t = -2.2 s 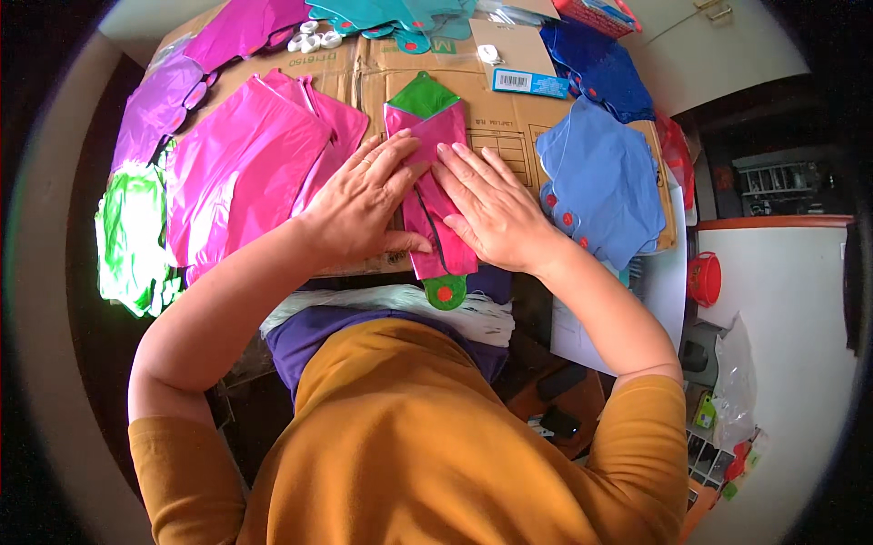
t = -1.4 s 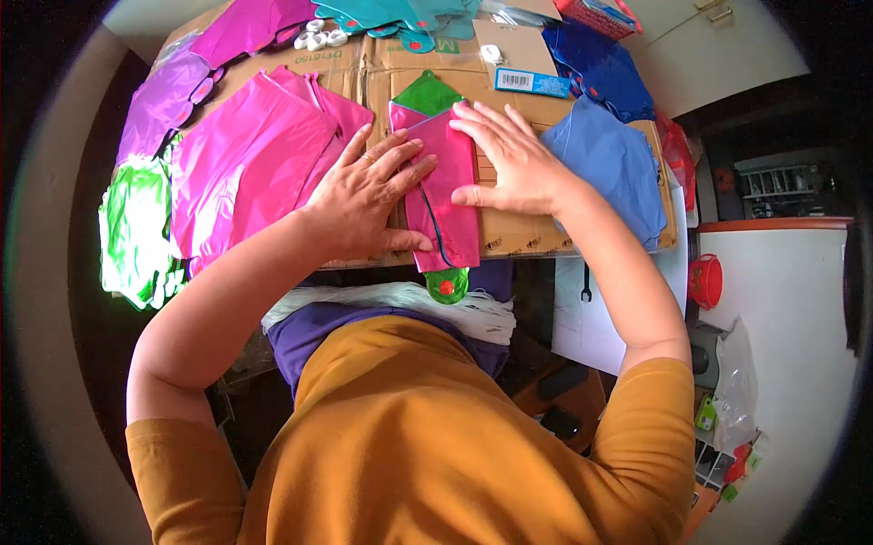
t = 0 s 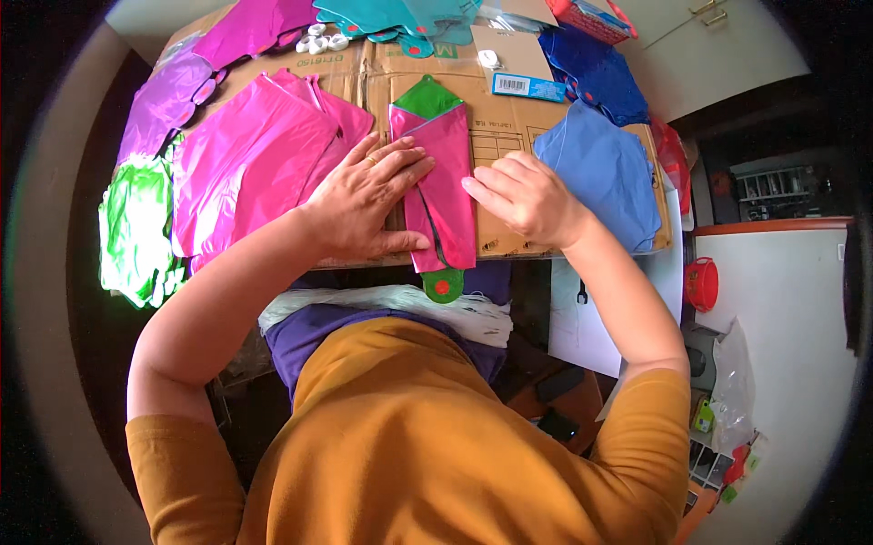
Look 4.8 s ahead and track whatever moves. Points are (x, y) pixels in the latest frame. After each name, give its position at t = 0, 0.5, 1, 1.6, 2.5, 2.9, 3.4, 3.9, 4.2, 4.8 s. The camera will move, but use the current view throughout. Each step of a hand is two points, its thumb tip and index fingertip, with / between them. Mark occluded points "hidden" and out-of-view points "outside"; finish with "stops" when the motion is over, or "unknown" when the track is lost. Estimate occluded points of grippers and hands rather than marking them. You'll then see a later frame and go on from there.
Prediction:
pink and green folded foil balloons: (436, 185) (430, 199) (429, 203) (422, 227) (442, 247) (451, 244) (438, 315) (456, 296) (451, 290) (466, 234)
left hand: (427, 246)/(431, 157) (384, 286)/(423, 185) (389, 265)/(420, 181) (415, 223)/(423, 216) (417, 250)/(436, 242) (416, 237)/(434, 235) (407, 241)/(409, 247) (434, 238)/(454, 204) (424, 226)/(448, 217) (430, 234)/(442, 235)
right hand: (492, 202)/(473, 182) (478, 242)/(457, 209) (456, 257)/(433, 229) (459, 319)/(436, 278) (468, 262)/(450, 262) (485, 250)/(465, 237) (494, 261)/(476, 261) (477, 270)/(468, 236) (485, 256)/(478, 216) (499, 245)/(482, 248)

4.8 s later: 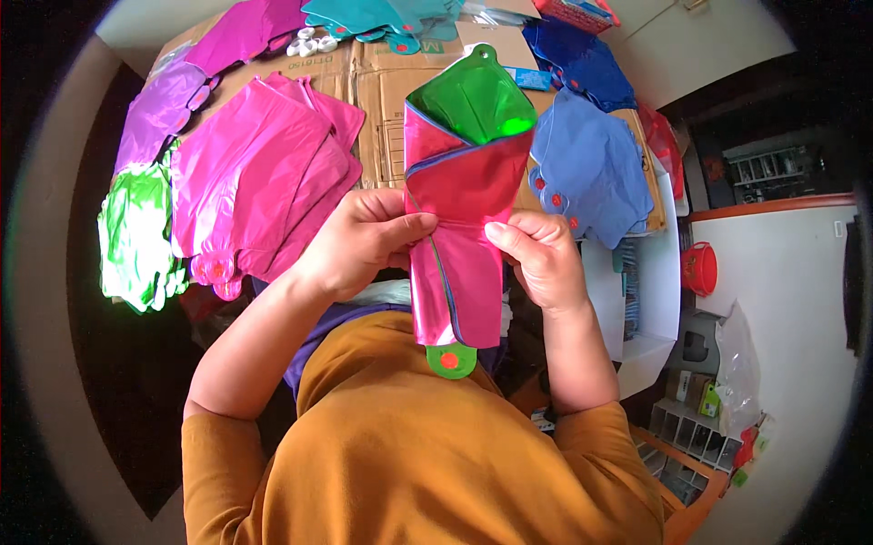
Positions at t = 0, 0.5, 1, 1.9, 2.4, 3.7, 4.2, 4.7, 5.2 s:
pink and green folded foil balloons: (460, 218) (457, 291) (435, 278) (437, 228) (436, 189) (426, 224) (433, 235) stops
left hand: (425, 220)/(436, 221) (413, 225)/(427, 235) (404, 214)/(412, 223) (415, 223)/(415, 198) (424, 264)/(449, 206) (385, 267)/(407, 231) (392, 269)/(417, 235) (384, 249)/(406, 227) (379, 248)/(399, 224)
right hand: (493, 227)/(476, 231) (508, 228)/(496, 223) (480, 259)/(481, 215) (470, 221)/(459, 227) (456, 187)/(461, 187) (453, 256)/(439, 221) (470, 250)/(451, 228) (470, 236)/(456, 222) (469, 238)/(458, 223)

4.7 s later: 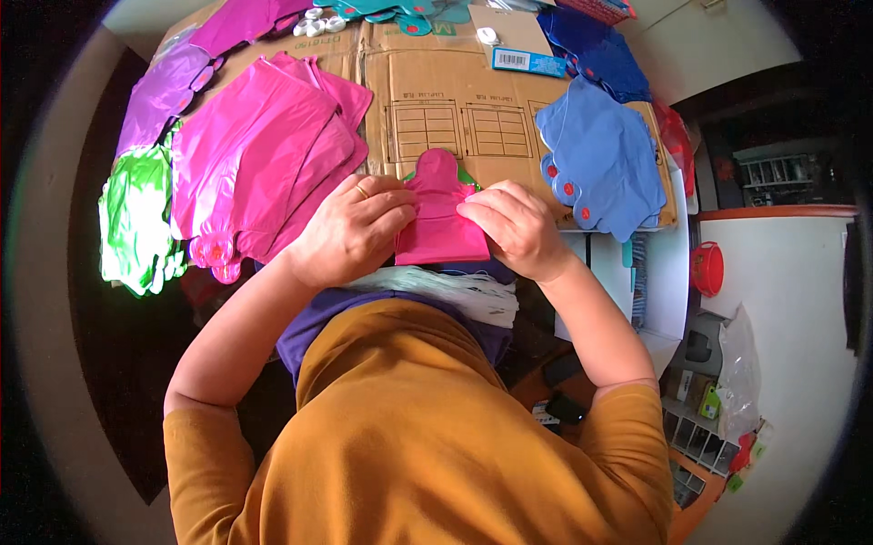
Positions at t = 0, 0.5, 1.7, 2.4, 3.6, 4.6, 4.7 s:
left hand: (389, 233)/(412, 211) (384, 231)/(404, 207) (388, 239)/(400, 212) (411, 244)/(420, 199) (421, 232)/(427, 187) (416, 231)/(421, 178) (415, 230)/(419, 178)
right hand: (479, 222)/(465, 207) (478, 224)/(466, 208) (473, 230)/(462, 213) (488, 203)/(484, 174) (474, 186)/(475, 176) (472, 231)/(468, 213) (475, 235)/(468, 217)

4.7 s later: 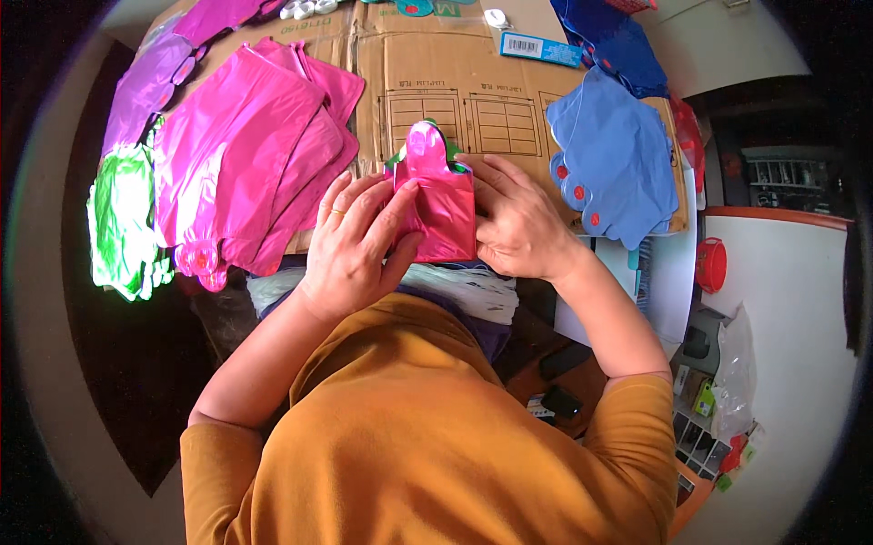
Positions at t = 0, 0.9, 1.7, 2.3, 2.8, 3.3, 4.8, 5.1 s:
pink and green folded foil balloons: (435, 202) (435, 200) (442, 247) (441, 244) (439, 244) (437, 244) (427, 160) (427, 159)
left hand: (410, 234)/(415, 180) (409, 233)/(411, 175) (400, 285)/(414, 264) (398, 254)/(422, 229) (394, 255)/(413, 228) (393, 248)/(412, 226) (391, 209)/(379, 189) (453, 260)/(475, 194)
right hand: (475, 240)/(468, 220) (452, 239)/(463, 204) (463, 276)/(456, 252) (469, 260)/(454, 240) (475, 239)/(463, 224) (478, 242)/(470, 225) (459, 202)/(475, 209) (469, 204)/(479, 209)

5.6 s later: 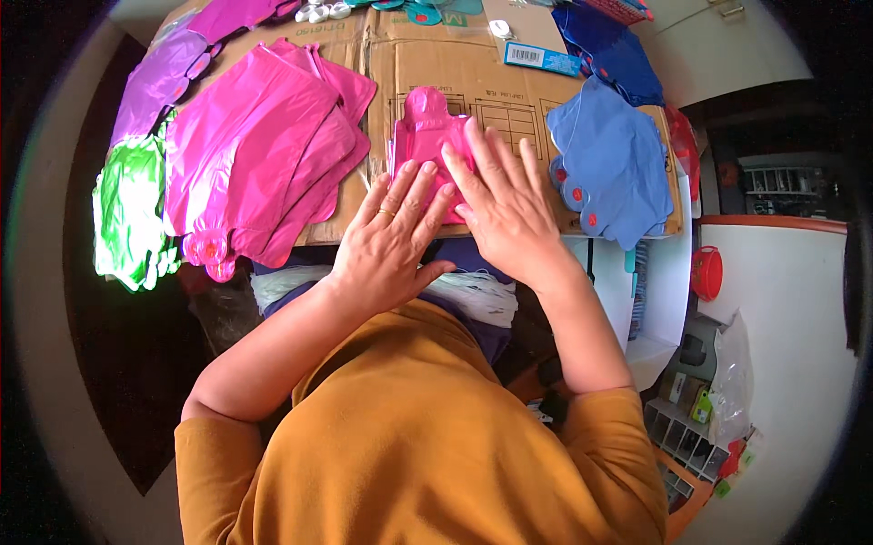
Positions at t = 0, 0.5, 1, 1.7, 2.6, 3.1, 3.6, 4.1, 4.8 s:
pink and green folded foil balloons: (431, 157) (434, 164) (432, 161) (432, 165) (438, 226) (438, 224) (440, 205) (443, 182) (441, 177)
left hand: (448, 265)/(451, 184) (425, 251)/(433, 171) (408, 221)/(434, 196) (411, 207)/(426, 155) (386, 261)/(411, 231) (393, 247)/(404, 228) (395, 220)/(402, 195) (394, 206)/(387, 153) (398, 200)/(379, 148)
right hand: (458, 204)/(459, 138) (464, 207)/(466, 134) (464, 211)/(441, 143) (463, 237)/(443, 191) (480, 249)/(464, 227) (475, 239)/(467, 226) (480, 222)/(472, 208) (472, 210)/(478, 197) (463, 207)/(492, 178)

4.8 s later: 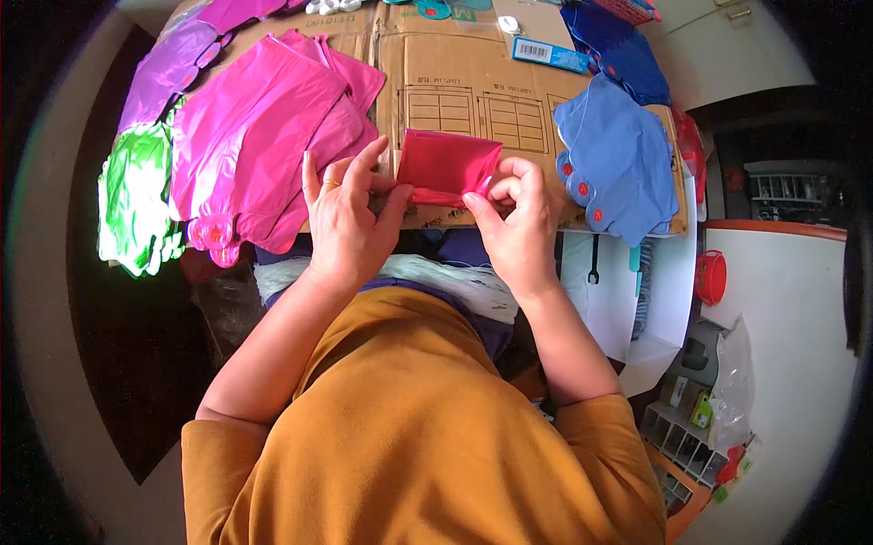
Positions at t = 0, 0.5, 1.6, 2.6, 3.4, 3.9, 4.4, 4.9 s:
pink and green folded foil balloons: (446, 168) (440, 165) (446, 169) (407, 214) (441, 184) (592, 116) (602, 19) (489, 137)
cardboard backing card with blue barcode packaging: (537, 27) (537, 27) (537, 27) (537, 27) (537, 27) (537, 27) (543, 27) (452, 136)
small white ribbon roll: (509, 25) (509, 25) (509, 25) (509, 25) (509, 25) (509, 25) (511, 25) (416, 126)
left hand: (403, 189)/(385, 137) (396, 189)/(374, 126) (457, 241)/(455, 157) (406, 247)/(418, 240) (392, 192)/(415, 195) (509, 91)/(498, 63) (520, 68)/(516, 50) (406, 216)/(408, 199)
right hand: (468, 199)/(497, 169) (465, 194)/(499, 125) (471, 206)/(465, 144) (420, 243)/(416, 176) (455, 226)/(445, 221) (595, 131)/(590, 134) (605, 28)/(601, 30) (500, 150)/(499, 157)

